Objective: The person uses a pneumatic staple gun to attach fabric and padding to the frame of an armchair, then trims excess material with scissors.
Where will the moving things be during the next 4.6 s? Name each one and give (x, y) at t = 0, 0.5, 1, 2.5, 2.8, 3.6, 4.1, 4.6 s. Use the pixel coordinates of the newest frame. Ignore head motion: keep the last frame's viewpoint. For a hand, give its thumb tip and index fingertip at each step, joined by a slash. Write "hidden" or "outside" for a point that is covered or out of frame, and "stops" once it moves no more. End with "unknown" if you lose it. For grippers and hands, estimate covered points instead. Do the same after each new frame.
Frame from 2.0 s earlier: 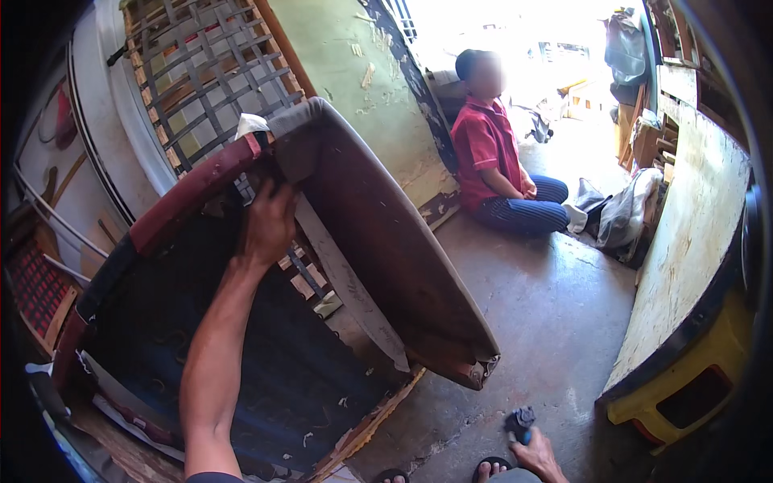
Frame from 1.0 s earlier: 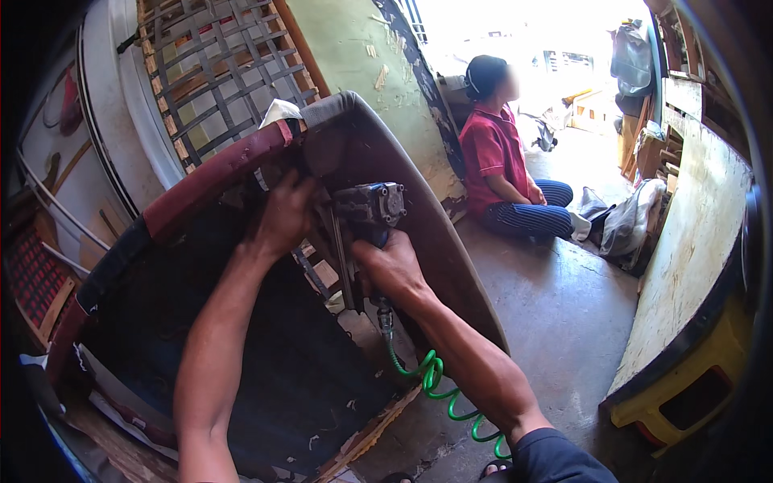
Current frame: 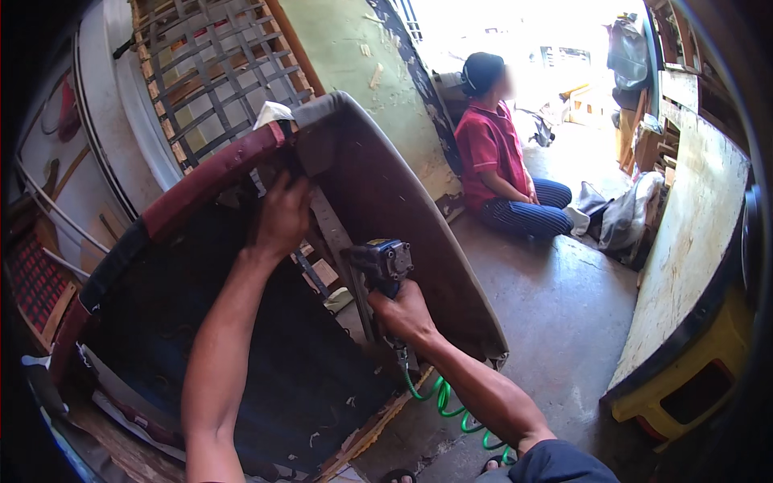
blue pneumatic staple gun with green coiled hose: (380, 273) (506, 449) (507, 434) (412, 349) (415, 350) (384, 283) (397, 310) (429, 384)
left hand: (308, 193)/(311, 184) (339, 209)/(324, 204) (324, 208)/(309, 206) (368, 317)/(359, 321) (369, 316)/(363, 315) (340, 271)/(336, 275) (341, 270)/(335, 281) (374, 320)/(365, 318)
right hand: (372, 292)/(373, 294) (504, 468)/(505, 462) (515, 448)/(519, 433) (409, 360)/(408, 355) (412, 363)/(414, 359) (382, 301)/(383, 299) (393, 328)/(393, 326) (425, 399)/(429, 403)

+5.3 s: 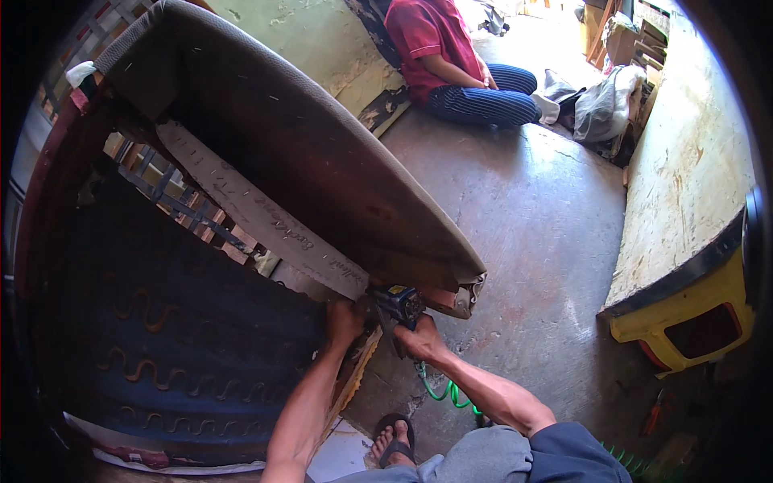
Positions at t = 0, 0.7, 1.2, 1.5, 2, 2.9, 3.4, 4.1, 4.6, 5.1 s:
blue pneumatic staple gun with green coiled hose: (396, 308) (477, 340) (481, 334) (477, 343) (481, 336) (482, 333) outside hidden hidden hidden
armchair with grey arms and red-black front: (205, 278) (194, 324) (197, 335) (199, 315) (212, 322) (168, 356) (73, 367) hidden hidden hidden
left hand: (365, 297)/(360, 293) (368, 365)/(365, 363) (124, 476)/(123, 467) (81, 442)/(79, 419) (94, 445)/(94, 424) unknown
right hand: (397, 325)/(401, 324) (473, 359)/(472, 330) (488, 347)/(483, 330) (478, 367)/(478, 334) (485, 355)/(481, 322) (486, 352)/(484, 335) outside unknown

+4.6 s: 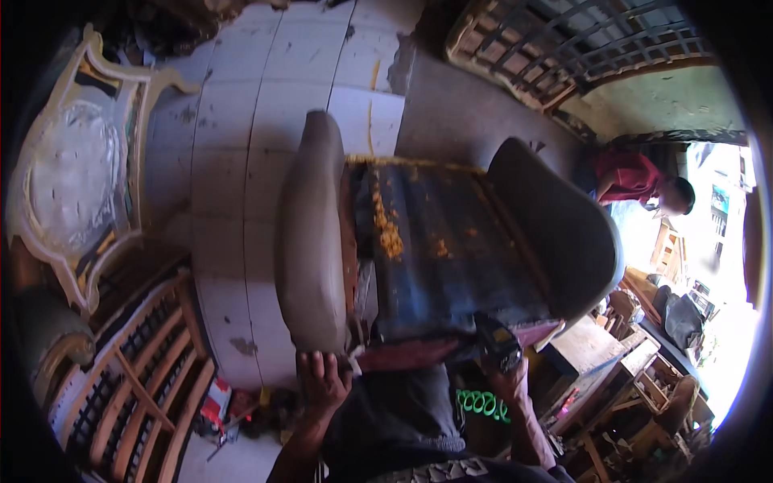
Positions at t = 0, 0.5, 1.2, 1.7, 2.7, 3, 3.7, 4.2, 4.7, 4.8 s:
blue pneumatic staple gun with green coiled hose: (498, 342) (494, 337) (363, 290) (381, 277) (368, 283) (372, 284) (370, 288) (363, 301) (374, 295) (370, 303)
armchair with grey arms and red-black front: (444, 248) (452, 259) (435, 232) (427, 237) (427, 233) (430, 234) (430, 232) (426, 238) (423, 239) (420, 240)
left hand: (346, 364)/(329, 348) (364, 347)/(353, 327) (372, 347)/(358, 331) (360, 330)/(349, 323) (355, 353)/(352, 327) (358, 345)/(350, 328) (361, 343)/(357, 332) (375, 346)/(365, 332) (407, 342)/(375, 333) (411, 344)/(375, 330)
right hand: (484, 352)/(490, 343) (486, 348)/(487, 337) (389, 299)/(380, 287) (404, 288)/(402, 278) (389, 295)/(387, 286) (393, 298)/(391, 289) (391, 298)/(380, 290) (385, 310)/(378, 302) (389, 308)/(383, 295) (389, 313)/(387, 301)

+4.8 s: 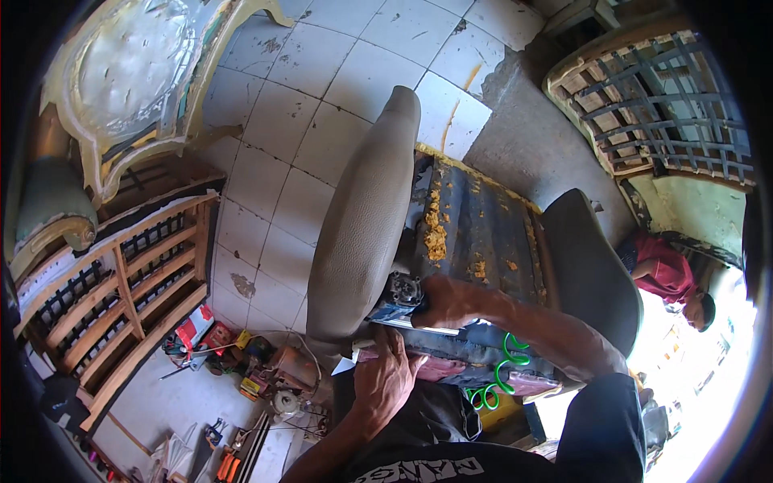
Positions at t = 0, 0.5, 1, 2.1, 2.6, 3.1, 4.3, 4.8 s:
blue pneumatic staple gun with green coiled hose: (400, 298) (406, 304) (410, 310) (495, 373) (515, 311) (623, 235) (651, 192) (651, 192)
armchair with grey arms and red-black front: (471, 256) (474, 260) (474, 261) (490, 278) (510, 256) (537, 204) (557, 160) (557, 160)
left hand: (420, 353)/(391, 325) (395, 353)/(392, 329) (400, 353)/(397, 328) (362, 314)/(318, 282) (386, 240)/(335, 200) (397, 211)/(382, 148) (399, 143)/(407, 107) (428, 61)/(426, 41)
right hand: (415, 317)/(416, 303) (422, 321)/(424, 310) (424, 325)/(431, 311) (476, 398)/(494, 358) (502, 336)/(534, 294) (594, 255)/(643, 239) (460, 81)/(480, 127) (482, 100)/(490, 150)

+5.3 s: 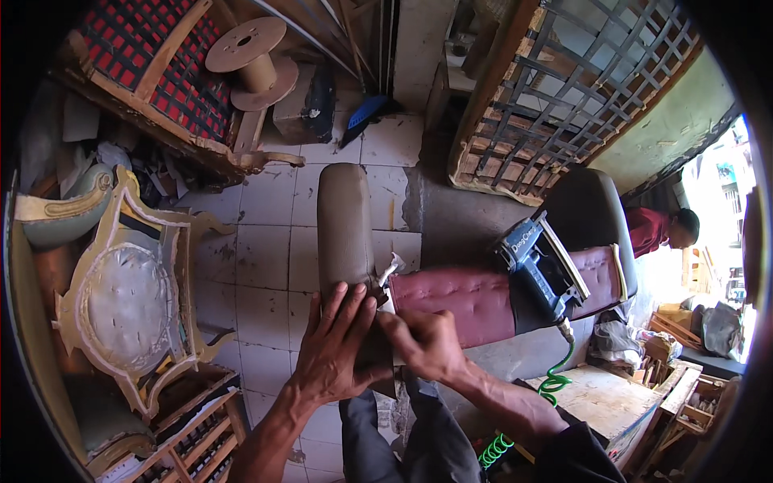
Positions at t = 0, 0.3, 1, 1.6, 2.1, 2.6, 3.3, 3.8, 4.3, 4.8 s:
blue pneumatic staple gun with green coiled hose: (541, 266) (541, 266) (541, 266) (534, 255) (461, 255) (426, 248) (422, 268) (422, 278) (431, 288) (435, 306)
left hand: (385, 355)/(370, 298) (388, 359)/(373, 309) (387, 356)/(389, 322) (387, 348)/(391, 320) (388, 347)/(395, 322) (401, 344)/(406, 318) (396, 346)/(403, 321) (398, 344)/(404, 320) (400, 344)/(404, 322) (401, 348)/(407, 330)
right hand: (383, 321)/(393, 334) (399, 313)/(409, 337) (395, 315)/(410, 331) (540, 275)/(558, 237) (477, 282)/(467, 261) (445, 267)/(441, 241) (440, 290)/(453, 267) (438, 305)/(457, 282) (445, 312)/(457, 288) (447, 328)/(443, 296)

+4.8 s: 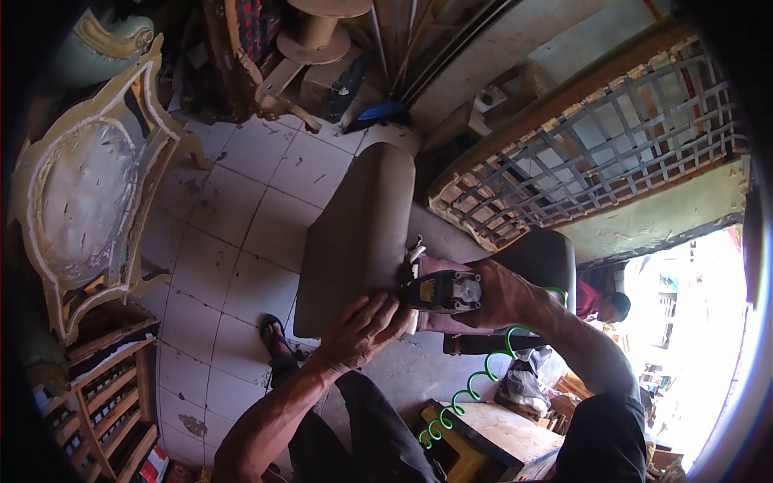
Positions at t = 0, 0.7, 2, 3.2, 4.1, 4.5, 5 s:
blue pneumatic staple gun with green coiled hose: (443, 292) (444, 308) (444, 319) (498, 285) (496, 283) (499, 276) (508, 288)
left hand: (391, 327)/(408, 310) (387, 333)/(415, 325) (372, 334)/(370, 340) (373, 363)/(377, 375) (353, 357)/(342, 350) (363, 341)/(355, 336) (364, 344)/(356, 340)
right hand: (455, 310)/(451, 285) (458, 321)/(452, 304) (449, 339)/(445, 312) (483, 301)/(503, 275) (487, 299)/(500, 273) (487, 302)/(503, 260) (422, 360)/(421, 350)

